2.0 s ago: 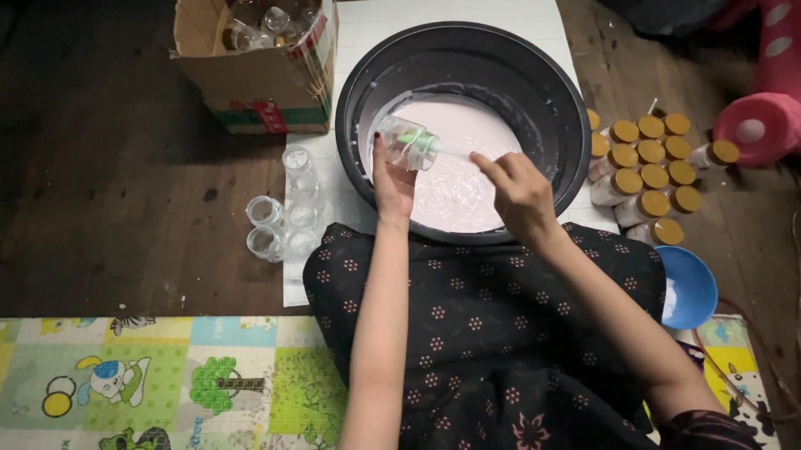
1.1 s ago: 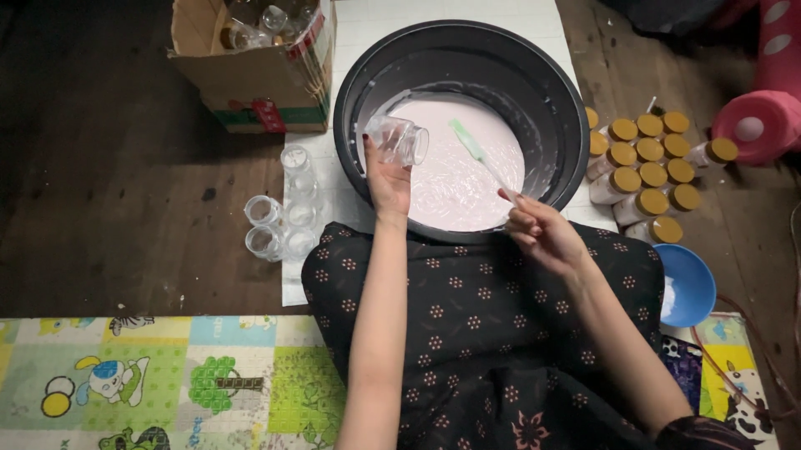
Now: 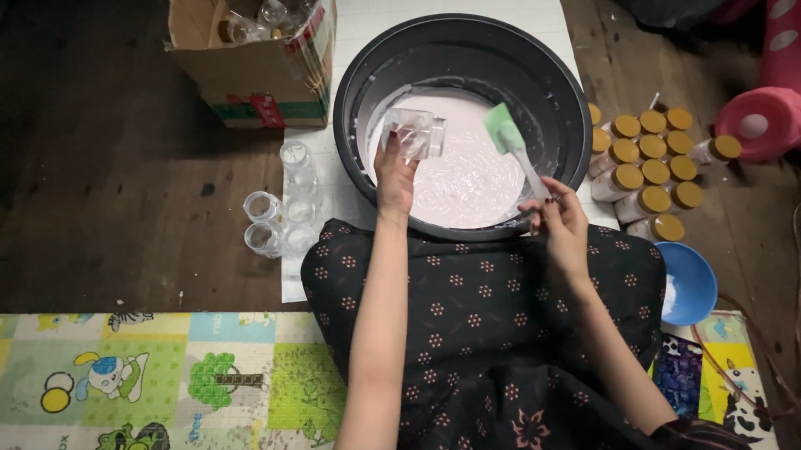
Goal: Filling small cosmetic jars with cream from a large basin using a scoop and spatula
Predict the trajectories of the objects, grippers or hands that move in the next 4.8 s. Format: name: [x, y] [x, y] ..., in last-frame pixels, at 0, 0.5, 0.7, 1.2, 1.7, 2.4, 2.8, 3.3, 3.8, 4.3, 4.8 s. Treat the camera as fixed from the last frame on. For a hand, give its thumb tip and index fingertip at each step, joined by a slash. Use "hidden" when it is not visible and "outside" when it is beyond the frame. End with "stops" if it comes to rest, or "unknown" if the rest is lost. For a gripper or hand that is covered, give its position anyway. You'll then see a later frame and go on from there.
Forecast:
clear plastic jar: [414, 134] [431, 132] [436, 136] [432, 134] [431, 133] [427, 131] [426, 130] [424, 127] [413, 123] [414, 124] [419, 126]
green spatula with clear handle: [521, 155] [511, 130] [490, 123] [479, 136] [483, 144] [484, 148] [484, 150] [484, 152] stops
left hand: [394, 130]/[394, 118] [440, 147]/[407, 122] [452, 153]/[414, 119] [455, 149]/[415, 120] [453, 147]/[412, 121] [446, 139]/[403, 129] [440, 136]/[401, 130] [437, 134]/[399, 130] [381, 118]/[399, 121] [376, 121]/[410, 123] [393, 125]/[406, 127]
right hand: [549, 199]/[546, 177] [515, 178]/[522, 156] [499, 164]/[500, 150] [487, 173]/[487, 146] [497, 179]/[492, 155] [501, 185]/[493, 160] [502, 186]/[493, 161] [500, 189]/[493, 165] [500, 191]/[501, 167] stops

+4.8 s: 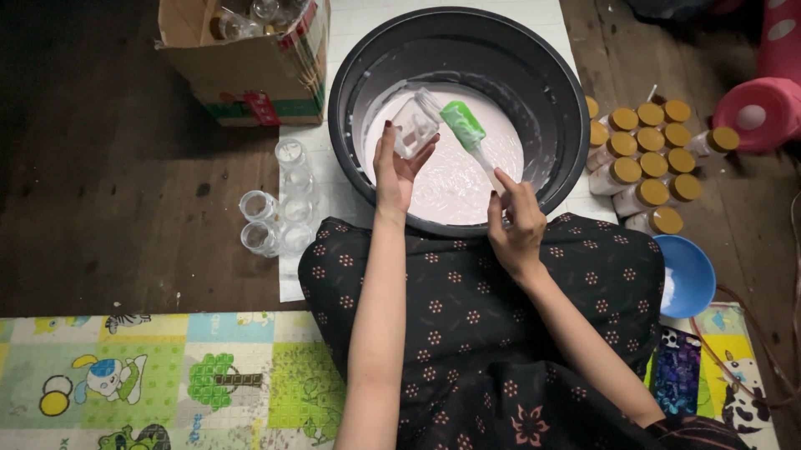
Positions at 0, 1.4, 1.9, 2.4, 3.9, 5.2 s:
clear plastic jar: [414, 124] [432, 128] [404, 131] [401, 131] [408, 136] [413, 140]
green spatula with clear handle: [479, 154] [499, 150] [501, 202] [493, 180] [436, 153] [438, 140]
left hand: [388, 122]/[401, 124] [426, 135]/[401, 105] [367, 129]/[389, 115] [363, 128]/[391, 116] [375, 128]/[394, 124] [377, 124]/[399, 124]
right hand: [496, 190]/[495, 165] [510, 183]/[511, 158] [522, 215]/[513, 208] [523, 205]/[518, 186] [457, 169]/[451, 164] [474, 155]/[443, 147]

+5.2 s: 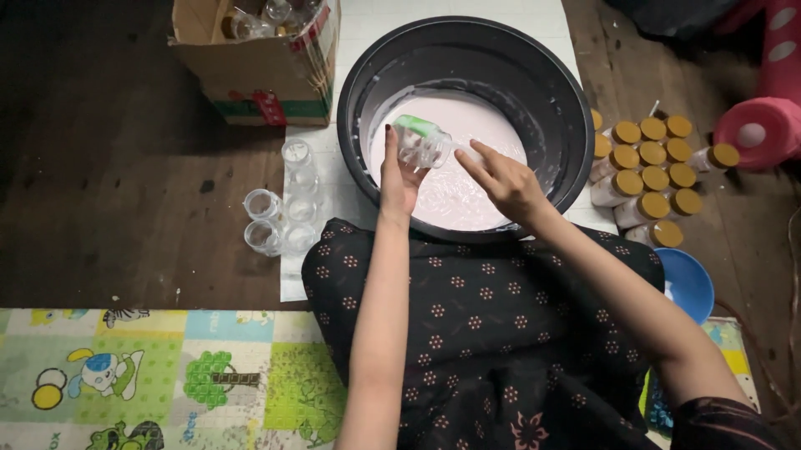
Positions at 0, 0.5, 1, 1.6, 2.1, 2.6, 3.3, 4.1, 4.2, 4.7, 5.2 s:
clear plastic jar: [422, 143] [420, 148] [430, 142] [426, 153] [442, 142] [429, 155] [437, 153] [458, 146] [453, 156] [453, 153] [440, 157]
green spatula with clear handle: [448, 143] [447, 165] [456, 160] [450, 182] [465, 163] [450, 182] [463, 172] [477, 175] [475, 178] [473, 176] [462, 183]
left hand: [388, 124]/[409, 126] [409, 136]/[409, 123] [428, 143]/[412, 112] [421, 144]/[419, 126] [433, 146]/[422, 115] [423, 147]/[423, 128] [432, 148]/[425, 117] [451, 154]/[442, 120] [446, 154]/[439, 117] [443, 156]/[439, 127] [437, 150]/[439, 121]
right hand: [483, 160]/[452, 150] [478, 189]/[460, 168] [500, 182]/[481, 165] [482, 193]/[470, 180] [507, 178]/[492, 163] [484, 197]/[470, 184] [487, 194]/[480, 179] [489, 188]/[496, 177] [487, 197]/[493, 183] [500, 190]/[488, 192] [473, 205]/[476, 190]

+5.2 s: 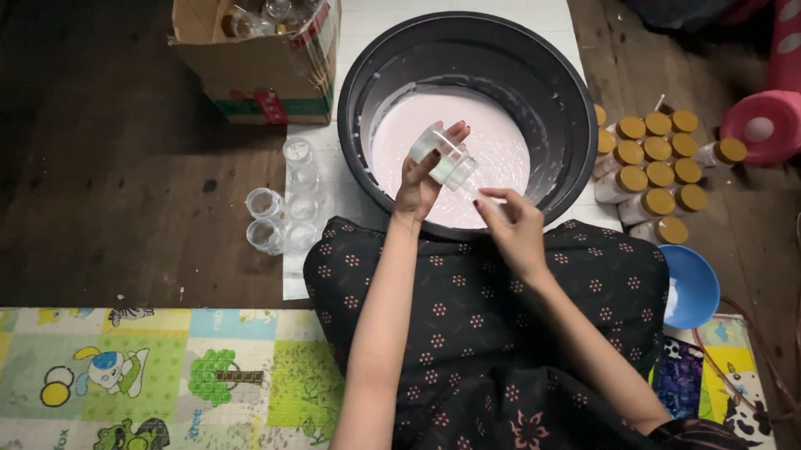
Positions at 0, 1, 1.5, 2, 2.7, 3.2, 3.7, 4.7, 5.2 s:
right hand: [476, 206]/[479, 191] [472, 204]/[474, 193] [496, 194]/[480, 192] [470, 207]/[472, 194] [493, 195]/[495, 183] [487, 198]/[473, 197] [470, 205]/[472, 190] [480, 199]/[482, 185] [485, 198]/[471, 194]

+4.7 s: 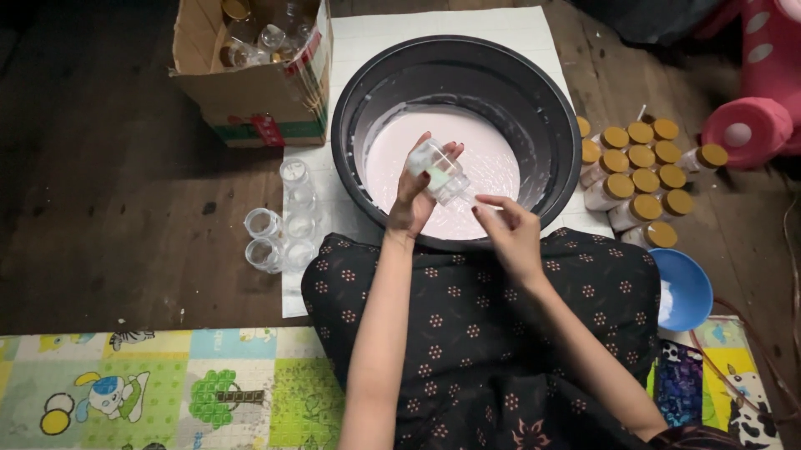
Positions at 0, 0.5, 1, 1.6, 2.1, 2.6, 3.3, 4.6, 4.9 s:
green spatula with clear handle: [459, 193] [455, 195] [460, 195] [459, 196] [457, 193] [463, 196] [466, 197] [481, 186] [459, 198]
left hand: [427, 174]/[427, 134] [428, 168]/[424, 144] [425, 170]/[428, 135] [431, 167]/[425, 147] [428, 164]/[424, 143] [433, 172]/[430, 138] [444, 177]/[441, 138] [440, 169]/[441, 150] [439, 175]/[437, 143]
right hand: [472, 210]/[473, 197] [477, 209]/[463, 205] [471, 214]/[474, 199] [480, 211]/[466, 206] [481, 211]/[469, 209] [475, 219]/[478, 203] [488, 215]/[473, 208] [493, 208]/[492, 192] [470, 222]/[472, 206]

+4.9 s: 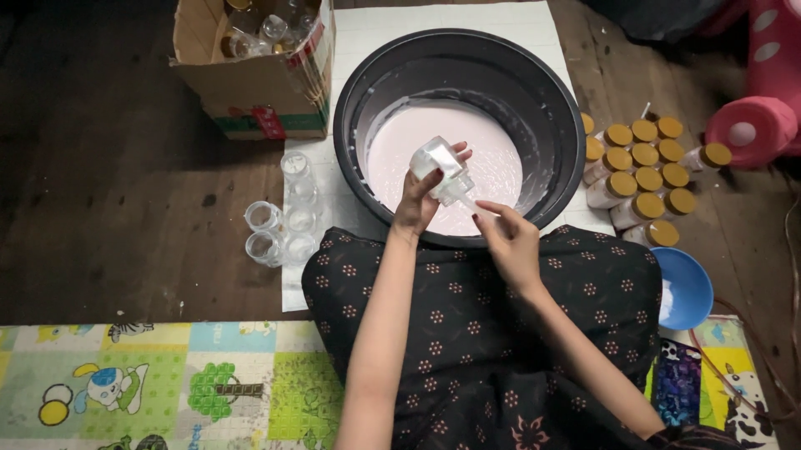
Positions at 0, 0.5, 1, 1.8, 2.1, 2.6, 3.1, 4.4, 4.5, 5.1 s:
clear plastic jar: [442, 170] [457, 164] [439, 171] [435, 172] [441, 164] [439, 167] [454, 154] [434, 170] stops
green spatula with clear handle: [462, 195] [473, 192] [458, 200] [455, 203] [464, 187] [457, 199] [474, 184] [452, 203] [454, 196] [459, 190]
right hand: [473, 219]/[474, 204] [496, 209]/[481, 197] [468, 218]/[466, 203] [463, 220]/[464, 205] [489, 204]/[474, 196] [464, 219]/[467, 202] [498, 201]/[488, 191] [466, 220]/[460, 208] [476, 213]/[465, 204] [469, 212]/[472, 195]

